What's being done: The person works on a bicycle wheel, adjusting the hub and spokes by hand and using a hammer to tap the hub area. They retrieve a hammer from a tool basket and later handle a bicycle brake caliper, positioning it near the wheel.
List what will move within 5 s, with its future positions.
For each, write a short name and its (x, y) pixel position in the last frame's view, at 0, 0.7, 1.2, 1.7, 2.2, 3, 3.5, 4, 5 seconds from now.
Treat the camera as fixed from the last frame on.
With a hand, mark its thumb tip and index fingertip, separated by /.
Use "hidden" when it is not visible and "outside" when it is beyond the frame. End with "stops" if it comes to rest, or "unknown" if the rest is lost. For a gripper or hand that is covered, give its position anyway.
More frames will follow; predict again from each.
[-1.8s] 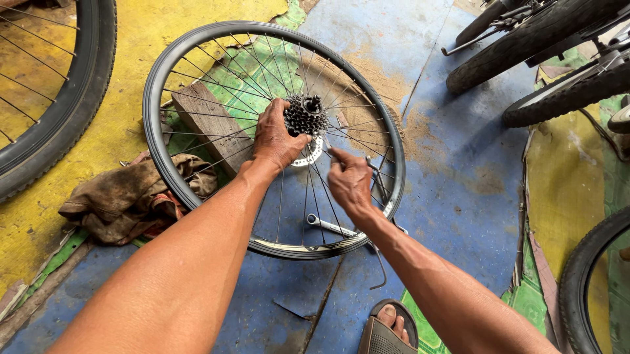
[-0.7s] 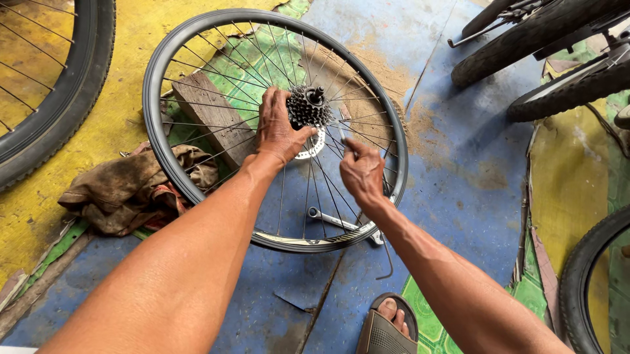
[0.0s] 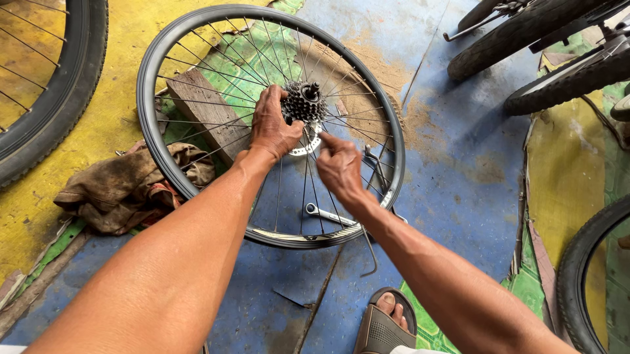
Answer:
thin metal rod with bent end: (349, 195) (355, 197) (357, 193) (354, 198) (348, 197) (339, 203) (341, 203) (347, 200) (351, 203)
left hand: (299, 120)/(285, 95) (301, 126)/(284, 97) (308, 126)/(280, 84) (310, 128)/(285, 85) (311, 127)/(287, 91) (307, 125)/(285, 98) (310, 128)/(287, 88) (308, 127)/(288, 89) (308, 128)/(289, 96)
right hand: (325, 146)/(316, 134) (326, 142)/(322, 130) (333, 143)/(326, 133) (331, 144)/(325, 133) (329, 144)/(322, 133) (322, 146)/(318, 133) (320, 146)/(317, 135) (326, 150)/(322, 136) (330, 155)/(325, 144)

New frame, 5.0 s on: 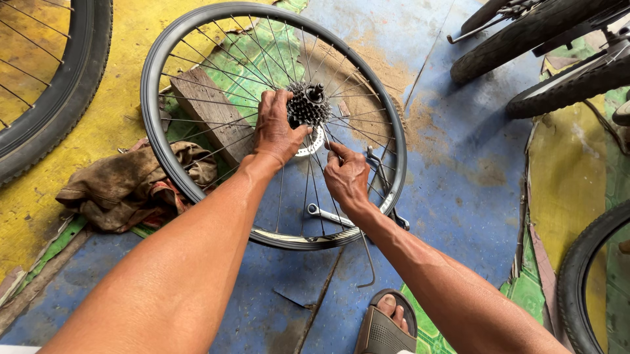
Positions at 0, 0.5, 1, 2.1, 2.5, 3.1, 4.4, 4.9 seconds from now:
left hand: (310, 129)/(291, 97) (309, 129)/(292, 97) (309, 127)/(291, 96) (308, 123)/(287, 88) (306, 125)/(289, 94) (298, 123)/(289, 105) (300, 117)/(285, 81) (302, 118)/(289, 87)
right hand: (332, 155)/(327, 144) (333, 150)/(326, 140) (334, 154)/(325, 139) (339, 150)/(333, 140) (324, 150)/(319, 140) (330, 146)/(325, 135) (325, 146)/(318, 136) (326, 143)/(322, 136)

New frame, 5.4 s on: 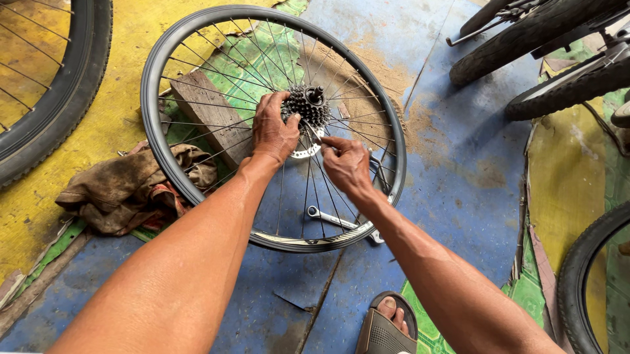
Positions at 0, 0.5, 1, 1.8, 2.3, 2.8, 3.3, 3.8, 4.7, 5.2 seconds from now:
thin metal rod with bent end: (358, 189) (404, 115) (396, 51) (408, 131) (366, 182) (372, 185) (367, 181) (363, 182) (353, 190) (355, 190)
right hand: (327, 146)/(319, 141) (360, 90)/(347, 91) (344, 73)/(328, 82) (363, 110)/(347, 112) (346, 142)/(335, 133) (354, 141)/(343, 132) (342, 137)/(334, 128) (338, 142)/(328, 135) (330, 149)/(323, 141) (328, 148)/(321, 142)

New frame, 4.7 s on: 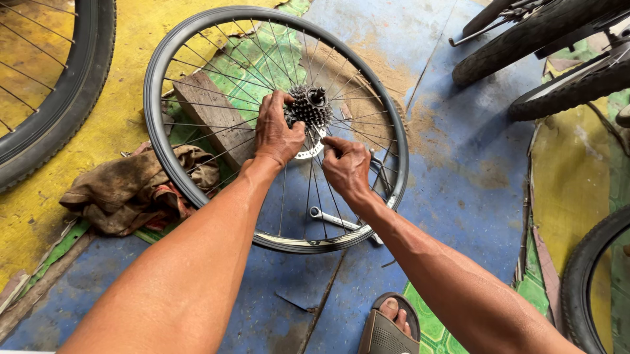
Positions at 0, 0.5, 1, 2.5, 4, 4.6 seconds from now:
tireless bicycle wheel with cassette and disc rotor: (282, 128) (282, 128) (284, 130) (283, 128) (290, 131) (294, 139)
left hand: (298, 124)/(290, 101) (303, 123)/(289, 92) (305, 125)/(291, 94) (305, 129)/(290, 100) (312, 127)/(294, 100) (314, 136)/(293, 103)

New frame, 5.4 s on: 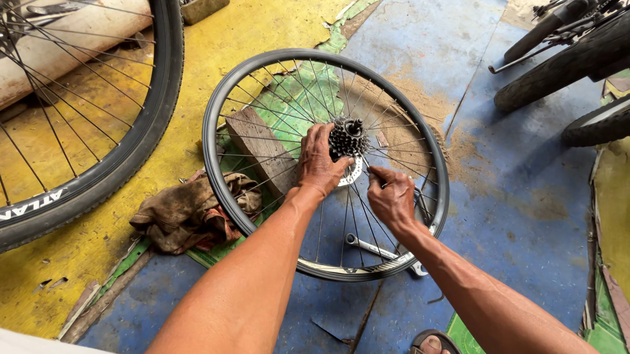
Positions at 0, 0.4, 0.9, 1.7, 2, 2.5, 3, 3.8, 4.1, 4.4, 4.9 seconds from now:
thin metal rod with bent end: (402, 222) (409, 217) (408, 212) (409, 209) (410, 205) (407, 208) (398, 210) (410, 214) (407, 211) stops
right hand: (375, 177)/(369, 169) (388, 170)/(383, 165) (381, 166)/(377, 159) (383, 164)/(376, 157) (384, 161)/(379, 155) (379, 162)/(372, 156) (368, 171)/(361, 167) (386, 169)/(381, 168) (379, 167)/(374, 164) (380, 168)/(373, 167) (376, 165)/(366, 163)

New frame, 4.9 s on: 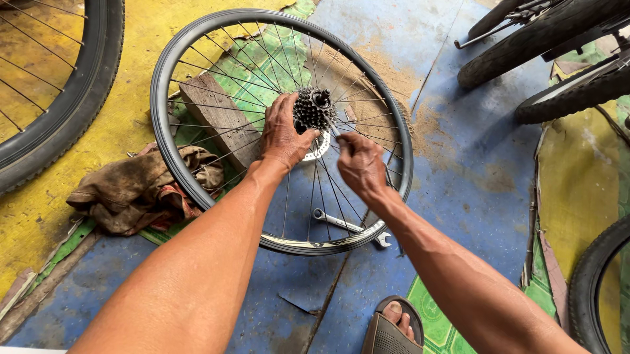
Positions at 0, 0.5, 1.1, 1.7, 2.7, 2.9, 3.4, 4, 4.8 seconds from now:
tireless bicycle wheel with cassette and disc rotor: (287, 131) (286, 130) (287, 132) (287, 132) (287, 132) (286, 133) (298, 141) stops
thin metal rod with bent end: (371, 186) (421, 185) (402, 167) (376, 173) (430, 201) (422, 222) hidden hidden hidden
left hand: (318, 131)/(294, 92) (317, 127)/(293, 83) (361, 105)/(354, 113) (327, 84)/(328, 98) (322, 105)/(323, 112) (324, 107)/(321, 104) (297, 48)/(279, 41) outside unknown
right hand: (344, 140)/(334, 138) (399, 134)/(399, 132) (372, 111)/(368, 116) (349, 122)/(341, 132) (428, 160)/(427, 157) (399, 125)/(396, 123) (298, 32)/(308, 19) outside unknown

